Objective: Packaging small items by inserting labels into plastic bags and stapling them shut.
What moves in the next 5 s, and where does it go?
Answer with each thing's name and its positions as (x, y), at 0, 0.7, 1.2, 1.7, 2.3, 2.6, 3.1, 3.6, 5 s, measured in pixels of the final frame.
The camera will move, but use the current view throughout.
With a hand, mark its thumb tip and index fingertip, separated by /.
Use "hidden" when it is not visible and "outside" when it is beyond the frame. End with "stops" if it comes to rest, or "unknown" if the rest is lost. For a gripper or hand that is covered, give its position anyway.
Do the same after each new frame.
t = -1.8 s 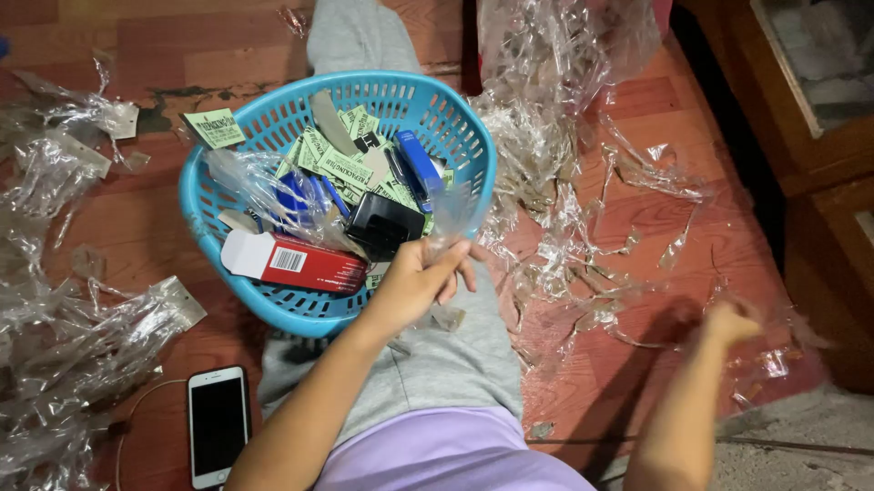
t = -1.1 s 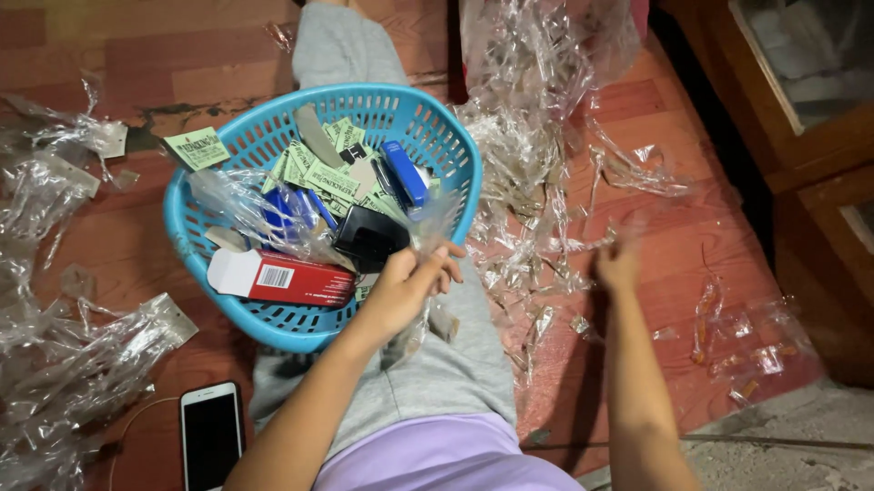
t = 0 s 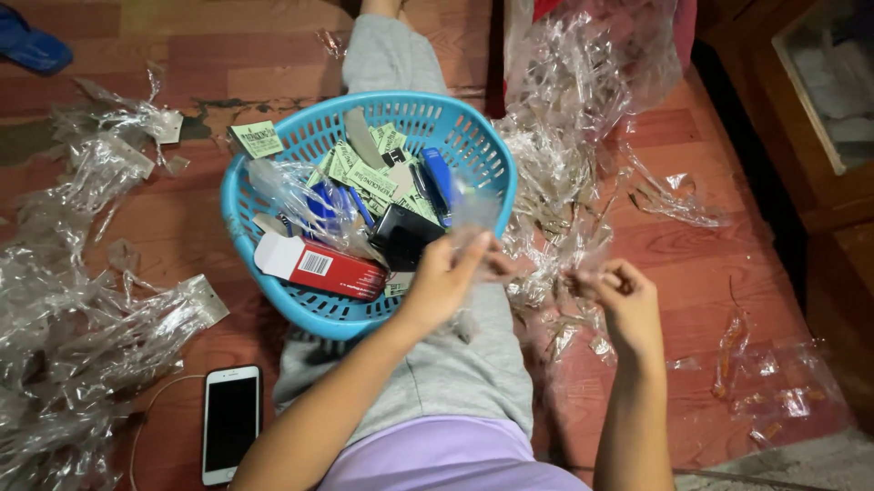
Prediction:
green REPACKING label with clear bags attached: (287, 188) (287, 188) (287, 188) (287, 188) (287, 188) (287, 188) (287, 188) (291, 168) (381, 193)
bunch of small clear plastic bags: (470, 255) (495, 275) (506, 290) (513, 297) (506, 289) (510, 305) (397, 262) (251, 259) (349, 273)
left hand: (491, 236)/(503, 242) (507, 267)/(523, 258) (503, 269)/(515, 264) (527, 281)/(530, 287) (505, 269)/(527, 264) (504, 290)/(517, 286) (392, 220)/(410, 217) (213, 219)/(250, 210) (318, 198)/(387, 164)
right hand: (578, 280)/(591, 276) (544, 260)/(559, 252) (532, 249)/(555, 229) (527, 279)/(550, 280) (536, 314)/(555, 303) (510, 279)/(530, 270) (380, 140)/(380, 144) (296, 151)/(301, 134) (413, 160)/(459, 97)

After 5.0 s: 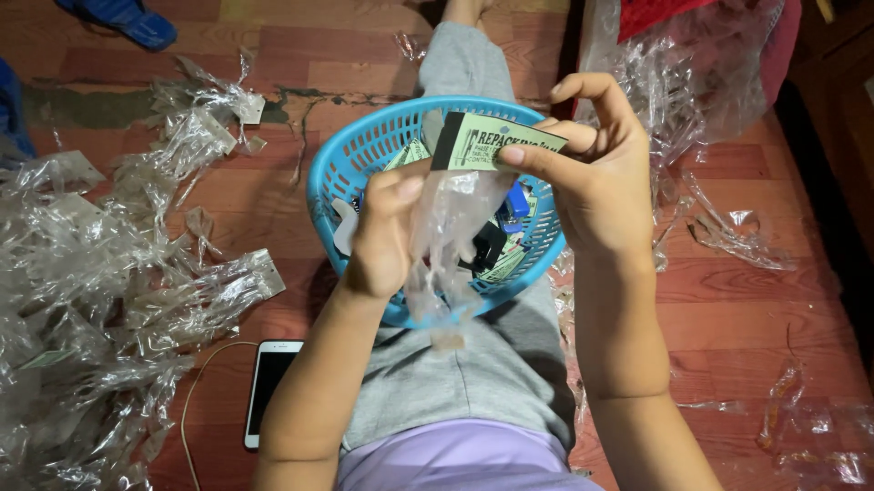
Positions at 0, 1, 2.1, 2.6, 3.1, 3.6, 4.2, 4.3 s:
blue stapler: (516, 200) (621, 139) (533, 150) (507, 193) stops
green REPACKING label with clear bags attached: (471, 184) (481, 198) (465, 203) (418, 197) stops
bunch of small clear plastic bags: hidden hidden hidden hidden (622, 257) (706, 311) (667, 334) (662, 320)
left hand: (422, 180)/(485, 156) (478, 193)/(478, 199) (469, 211)/(474, 216) (425, 180)/(402, 142) (415, 180)/(385, 145) (542, 261)/(551, 258) (611, 332)/(609, 327) (605, 323)/(595, 340)
right hand: (504, 157)/(557, 102) (595, 118)/(616, 107) (527, 115)/(527, 124) (636, 198)/(649, 191) (619, 260)/(619, 258) (714, 306)/(698, 317) (675, 311)/(660, 296) (722, 293)/(701, 285)

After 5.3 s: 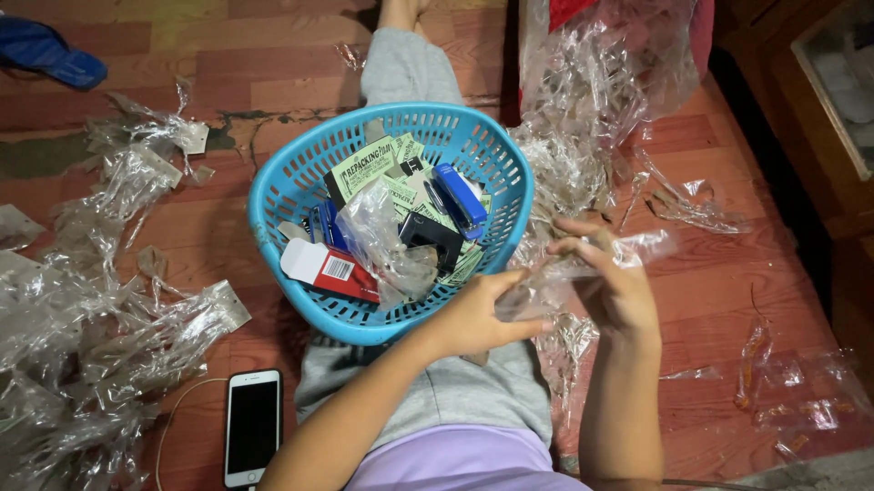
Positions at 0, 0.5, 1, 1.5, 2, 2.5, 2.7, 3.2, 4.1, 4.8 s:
bunch of small clear plastic bags: (553, 280) (536, 281) (485, 273) (483, 266) (487, 272) (492, 272) (498, 280) (500, 289) (524, 298) (529, 308)
left hand: (545, 333)/(546, 292) (540, 306)/(552, 289) (504, 271)/(516, 251) (507, 273)/(517, 261) (505, 271)/(522, 273) (510, 265)/(521, 266) (527, 284)/(537, 281) (511, 261)/(516, 282) (514, 284)/(530, 290) (538, 260)/(550, 286)
right hand: (588, 245)/(561, 223) (608, 239)/(609, 224) (554, 311)/(567, 327) (564, 251)/(572, 202) (786, 199)/(793, 166) (552, 284)/(573, 276) (549, 231)/(565, 233) (523, 275)/(541, 269) (542, 258)/(562, 249) (527, 300)/(547, 288)

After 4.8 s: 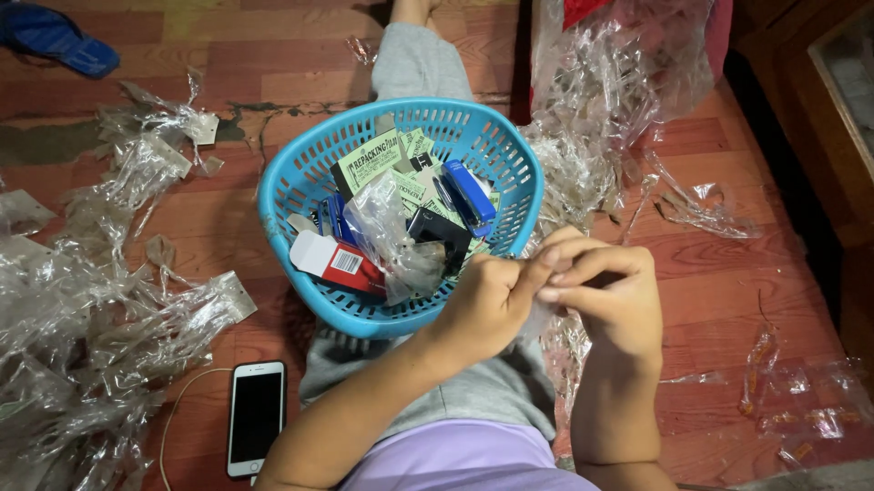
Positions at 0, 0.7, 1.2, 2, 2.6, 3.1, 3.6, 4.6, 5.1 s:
blue stapler: (467, 194) (467, 194) (467, 194) (467, 194) (467, 194) (467, 194) (528, 136) (546, 198) (459, 185)
green REPACKING label with clear bags attached: (381, 210) (381, 210) (505, 257) (452, 289) (441, 255) (429, 238) (457, 251) (463, 271) (439, 286)
bunch of small clear plastic bags: (537, 307) (450, 267) (312, 235) (425, 325) (407, 304) hidden hidden hidden hidden
left hand: (547, 259)/(558, 285) (458, 227)/(480, 231) (281, 182)/(313, 178) (491, 278)/(489, 263) (417, 241)/(486, 206) (458, 199)/(445, 214) (449, 261)/(454, 253) (482, 264)/(476, 240) (440, 266)/(443, 245)
right hand: (535, 299)/(555, 287) (426, 161)/(432, 117) (590, 245)/(619, 236) (504, 242)/(537, 235) (486, 207)/(507, 160) (474, 134)/(470, 129) (503, 151)/(519, 131) (586, 174)/(520, 191) (452, 196)/(471, 184)

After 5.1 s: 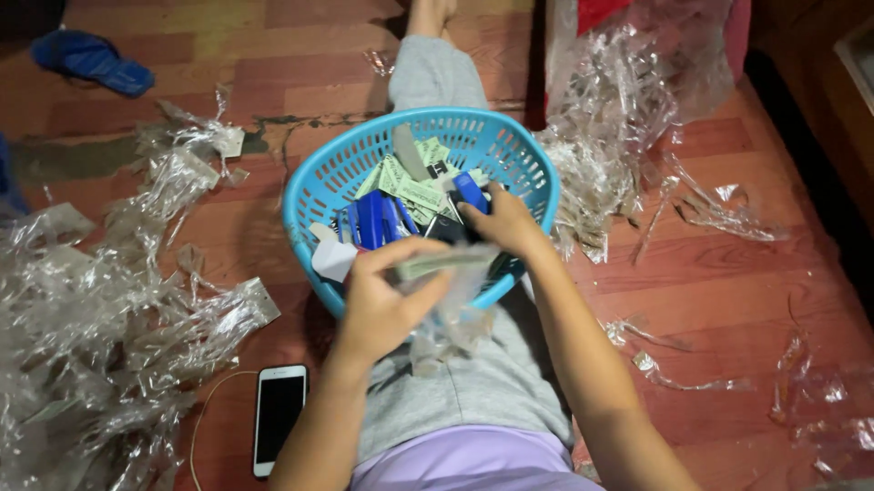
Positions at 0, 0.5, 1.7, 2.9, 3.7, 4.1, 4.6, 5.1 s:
bunch of small clear plastic bags: hidden (582, 330) (576, 247) (431, 222) (524, 272) (537, 285) (538, 292) (538, 297)
left hand: (449, 274)/(452, 252) (265, 302)/(270, 291) (601, 271)/(591, 257) (417, 174)/(440, 194) (541, 247)/(551, 257) (553, 259)/(566, 256) (550, 272)/(569, 263) (544, 271)/(566, 268)
right hand: (464, 204)/(483, 191) (589, 341)/(610, 305) (555, 314)/(546, 307) (581, 329)/(588, 298) (562, 279)/(576, 271) (577, 251)/(599, 252) (567, 267)/(593, 267) (564, 259)/(592, 262)

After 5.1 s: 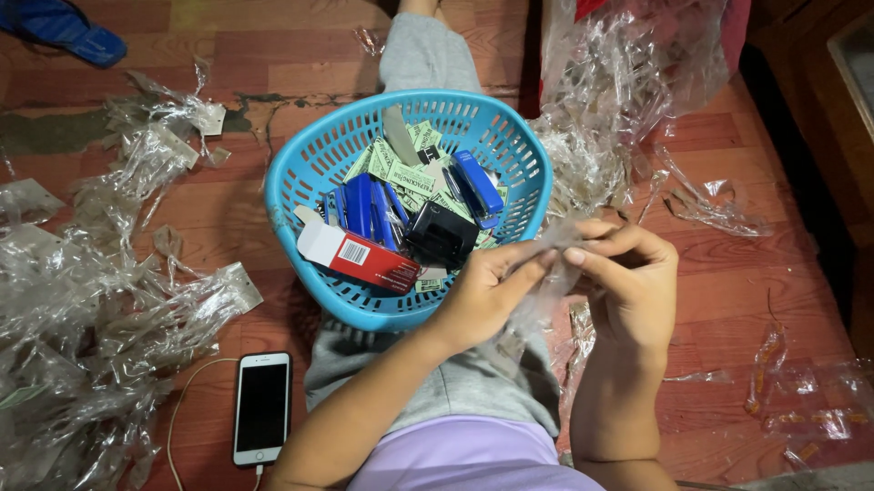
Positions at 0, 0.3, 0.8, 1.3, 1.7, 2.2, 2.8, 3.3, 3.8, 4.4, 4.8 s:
blue stapler: (475, 183) (475, 183) (475, 183) (475, 183) (475, 183) (475, 183) (475, 183) (475, 183) (545, 113) (533, 165) (537, 169)
bunch of small clear plastic bags: (538, 291) (539, 301) (529, 303) (456, 250) (390, 227) (410, 247) (422, 267) (408, 262) (423, 256) (465, 250) (462, 279)
green paper label with black stripe: hidden hidden hidden hidden (417, 155) (448, 158) (463, 190) (450, 170) (457, 171) (485, 191) (471, 220)
left hand: (546, 265)/(568, 262) (552, 268)/(582, 254) (517, 252)/(534, 298) (451, 202)/(470, 205) (372, 173)/(401, 174) (401, 179)/(426, 182) (442, 213)/(462, 211) (420, 185)/(426, 181) (426, 197)/(421, 187) (470, 204)/(468, 194) (479, 222)/(466, 206)
right hand: (566, 252)/(594, 256) (560, 248)/(588, 241) (528, 272)/(552, 263) (454, 165)/(463, 159) (395, 133)/(402, 126) (441, 164)/(446, 134) (455, 195)/(477, 183) (482, 123)/(474, 136) (520, 128)/(561, 85) (599, 127)/(530, 144) (595, 119)/(539, 156)

